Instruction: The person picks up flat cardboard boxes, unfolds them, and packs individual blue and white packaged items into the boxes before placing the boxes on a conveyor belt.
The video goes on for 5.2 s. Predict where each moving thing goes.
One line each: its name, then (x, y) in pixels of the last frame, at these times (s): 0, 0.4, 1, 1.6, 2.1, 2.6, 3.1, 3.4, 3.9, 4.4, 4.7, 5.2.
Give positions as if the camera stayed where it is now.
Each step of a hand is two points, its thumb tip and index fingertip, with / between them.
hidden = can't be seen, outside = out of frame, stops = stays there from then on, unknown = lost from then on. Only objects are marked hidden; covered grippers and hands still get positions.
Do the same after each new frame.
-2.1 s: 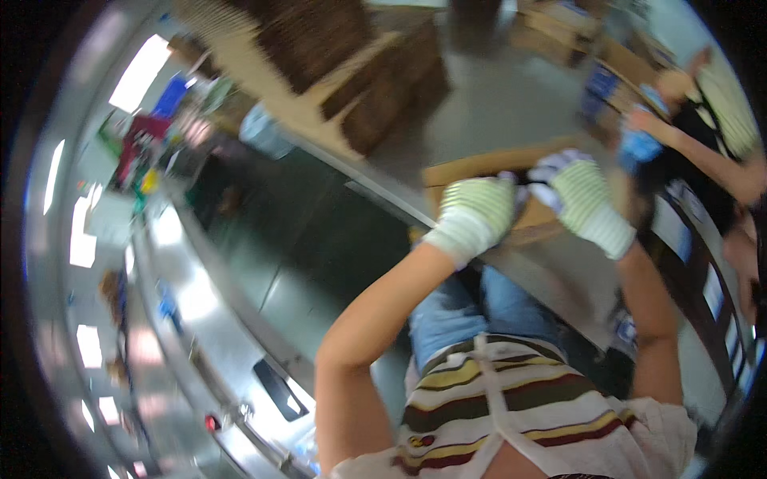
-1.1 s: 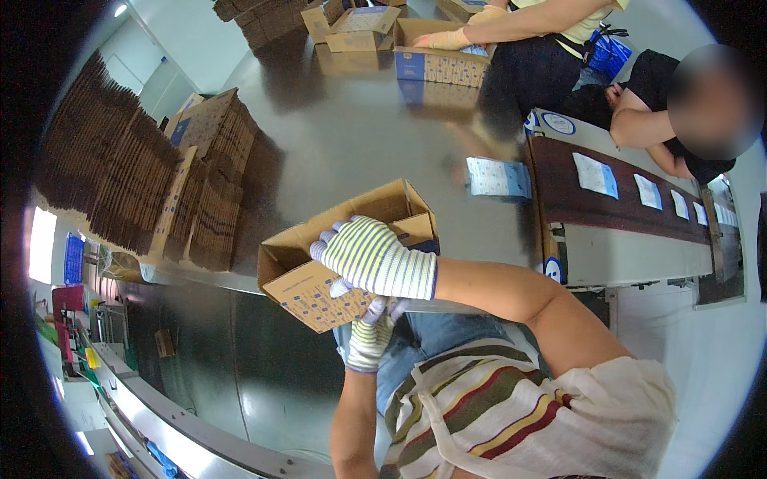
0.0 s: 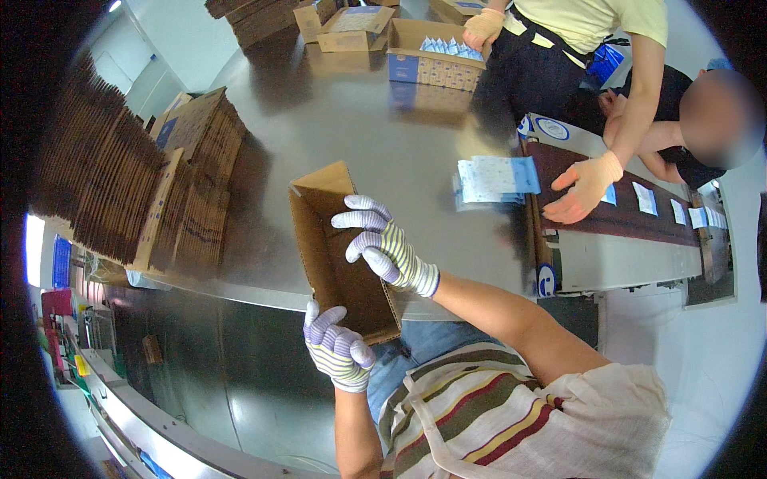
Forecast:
brown cardboard box with blue label: (344, 254) (342, 253) (342, 255) (342, 254) (341, 252) (340, 257) (345, 255) (343, 256) (339, 254) (330, 262) (316, 246) (331, 254)
bunch of blue and white packets: hidden hidden hidden (500, 183) (500, 183) (500, 183) (500, 183) (500, 183) (497, 186) (441, 302) (348, 269) (364, 311)
left hand: (359, 336)/(355, 338) (358, 333)/(355, 335) (364, 326)/(355, 336) (365, 329)/(356, 340) (371, 327)/(360, 336) (360, 330)/(355, 338) (359, 331)/(357, 339) (359, 333)/(357, 341) (355, 333)/(354, 341) (359, 335)/(355, 342) (381, 328)/(368, 334) (342, 242)/(340, 237)
right hand: (358, 254)/(356, 257) (359, 249)/(354, 253) (359, 249)/(355, 252) (360, 253)/(354, 254) (360, 243)/(356, 249) (357, 252)/(353, 253) (466, 218)/(465, 203) (522, 151)/(523, 145) (507, 166)/(512, 160) (482, 282)/(463, 257) (360, 294)/(337, 272) (399, 307)/(377, 259)

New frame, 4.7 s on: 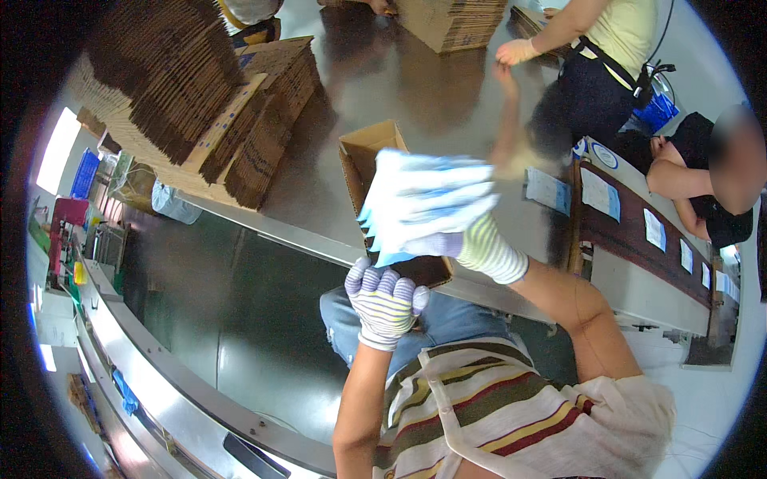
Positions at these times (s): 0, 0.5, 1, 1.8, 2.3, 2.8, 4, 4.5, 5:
brown cardboard box with blue label: (381, 192) (396, 201) (399, 206) (411, 197) (415, 197) (403, 202) (404, 208) stops
bunch of blue and white packets: (425, 204) (417, 257) (405, 279) hidden hidden hidden (419, 274) stops
bunch of blue and white packets: (548, 190) (548, 190) (548, 190) (548, 190) (554, 189) (497, 203) (407, 234) hidden hidden
left hand: (421, 284)/(407, 287) (412, 190)/(407, 189) (411, 248)/(407, 246) (434, 265)/(417, 246) (434, 268)/(417, 247) (435, 264)/(417, 248) (404, 202)/(394, 204) (399, 235)/(391, 211) (408, 228)/(395, 208)
right hand: (420, 239)/(401, 214) (439, 272)/(429, 224) (440, 301)/(431, 239) (529, 198)/(527, 169) (557, 185)/(551, 169) (494, 225)/(498, 179) (413, 304)/(410, 282) (438, 303)/(436, 274) (570, 170)/(571, 161)

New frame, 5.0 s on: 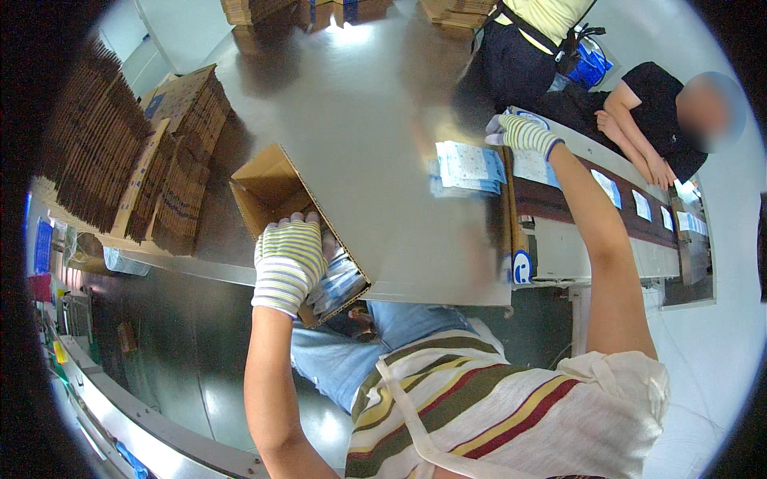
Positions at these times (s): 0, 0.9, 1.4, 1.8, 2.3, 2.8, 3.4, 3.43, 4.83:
brown cardboard box with blue label: (297, 230) (296, 232) (313, 246) (309, 235) (274, 236) (307, 43) outside stops
bunch of blue and white packets: (470, 165) (427, 262) (269, 164) (263, 185) (291, 201) (310, 26) hidden hidden hidden
left hand: (324, 239)/(309, 221) (328, 238)/(311, 219) (334, 230)/(319, 207) (340, 236)/(324, 230) (335, 243)/(327, 234) (281, 246)/(280, 228) unknown
right hand: (492, 141)/(492, 131) (440, 272)/(426, 275) (272, 197)/(270, 140) (294, 205)/(283, 159) (356, 341)/(328, 316) (314, 94)/(309, 59) (330, 188)/(332, 166) (329, 190)/(331, 168) (375, 141)/(357, 143)

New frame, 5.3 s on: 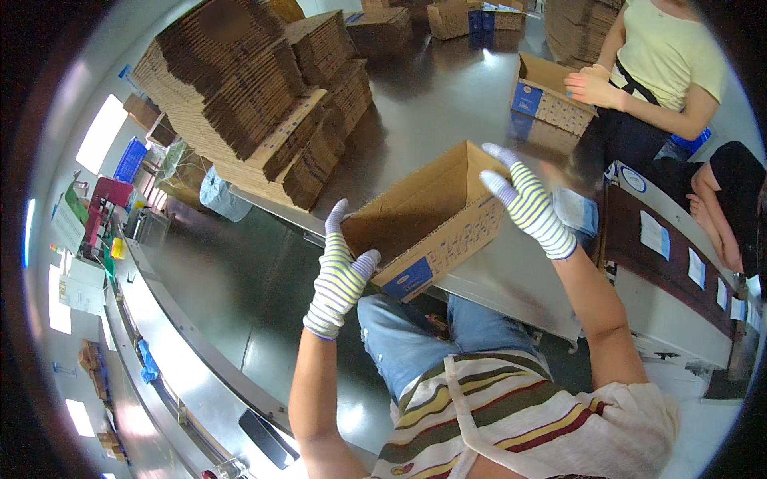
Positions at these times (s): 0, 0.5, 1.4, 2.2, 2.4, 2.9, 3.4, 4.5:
brown cardboard box with blue label: (425, 222) (438, 223) (393, 199) (441, 244) (441, 258) (432, 232) (434, 231) (437, 212)
left hand: (369, 251)/(336, 200) (407, 230)/(372, 193) (410, 221)/(385, 201) (350, 284)/(342, 252) (374, 287)/(397, 263) (461, 284)/(443, 271) (463, 272)/(447, 260) (449, 275)/(447, 266)
right hand: (487, 177)/(488, 154) (480, 262)/(490, 228) (501, 192)/(512, 160) (429, 263)/(428, 240) (439, 291)/(443, 274) (449, 188)/(443, 201) (454, 185)/(447, 200) (453, 196)/(446, 204)

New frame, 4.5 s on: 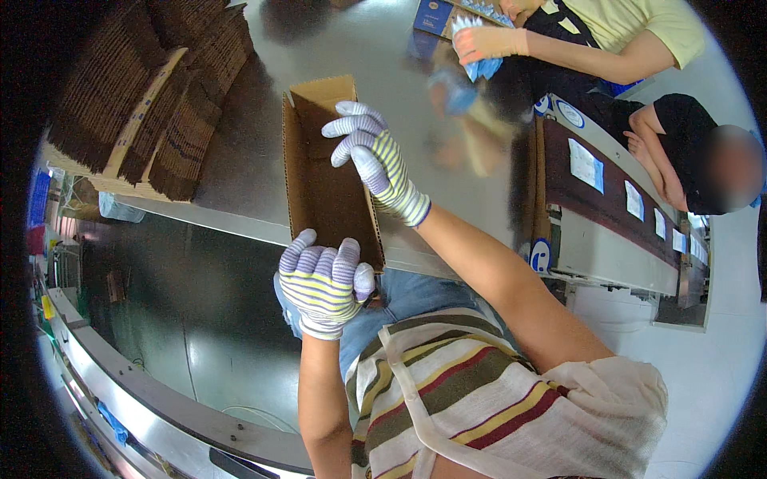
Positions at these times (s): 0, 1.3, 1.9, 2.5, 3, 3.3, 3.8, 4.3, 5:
bunch of blue and white packets: hidden (516, 148) (516, 148) (516, 148) (502, 146) (455, 209) (402, 133) (329, 221) (332, 264)
left hand: (361, 258)/(355, 245) (361, 257)/(357, 248) (365, 275)/(346, 257) (368, 270)/(341, 274) (369, 270)/(342, 274) (373, 267)/(349, 273) (374, 270)/(367, 245) (308, 219)/(297, 194) (335, 234)/(330, 224)
right hand: (350, 151)/(342, 162) (349, 150)/(343, 164) (344, 155)/(340, 165) (482, 126)/(484, 120) (514, 146)/(508, 129) (470, 222)/(468, 177) (386, 195)/(367, 129) (360, 248)/(342, 184) (356, 284)/(336, 227)

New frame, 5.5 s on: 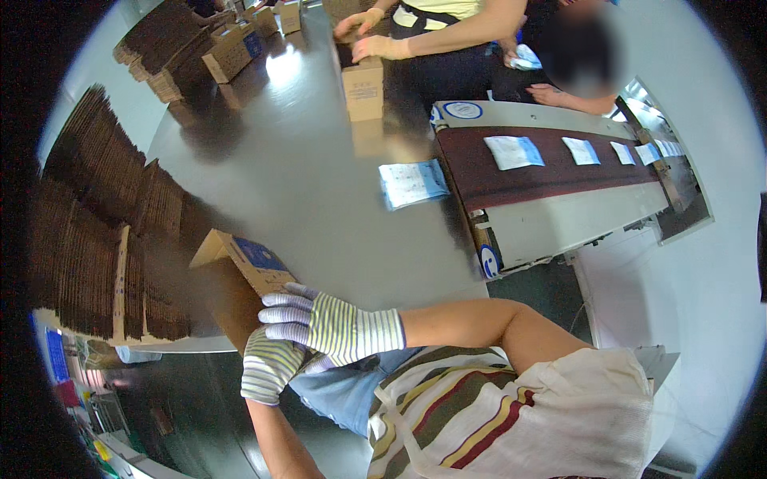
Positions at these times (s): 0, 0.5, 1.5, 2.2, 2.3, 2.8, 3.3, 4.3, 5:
brown cardboard box with blue label: (252, 290) (250, 292) (260, 296) (261, 297) (260, 297) (259, 300) (254, 298) (257, 301) (262, 303)
bunch of blue and white packets: (412, 183) (412, 183) (410, 182) (426, 181) (426, 181) (418, 168) (378, 233) (376, 267) (366, 272)
blue and white packet: hidden hidden hidden (400, 195) (400, 195) (400, 195) (345, 266) (336, 276) (336, 276)
left hand: (304, 339)/(292, 341) (311, 342)/(292, 337) (307, 346)/(296, 332) (310, 356)/(297, 339) (309, 356)/(298, 339) (309, 357)/(296, 336) (310, 350)/(297, 333) (309, 356)/(295, 335) (308, 359)/(295, 336)
right hand: (306, 372)/(267, 334) (306, 369)/(270, 333) (413, 186)/(399, 158) (372, 123)/(380, 119) (379, 105)/(387, 103) (434, 134)/(427, 122) (392, 248)/(388, 212) (385, 270)/(374, 241) (376, 271)/(364, 239)

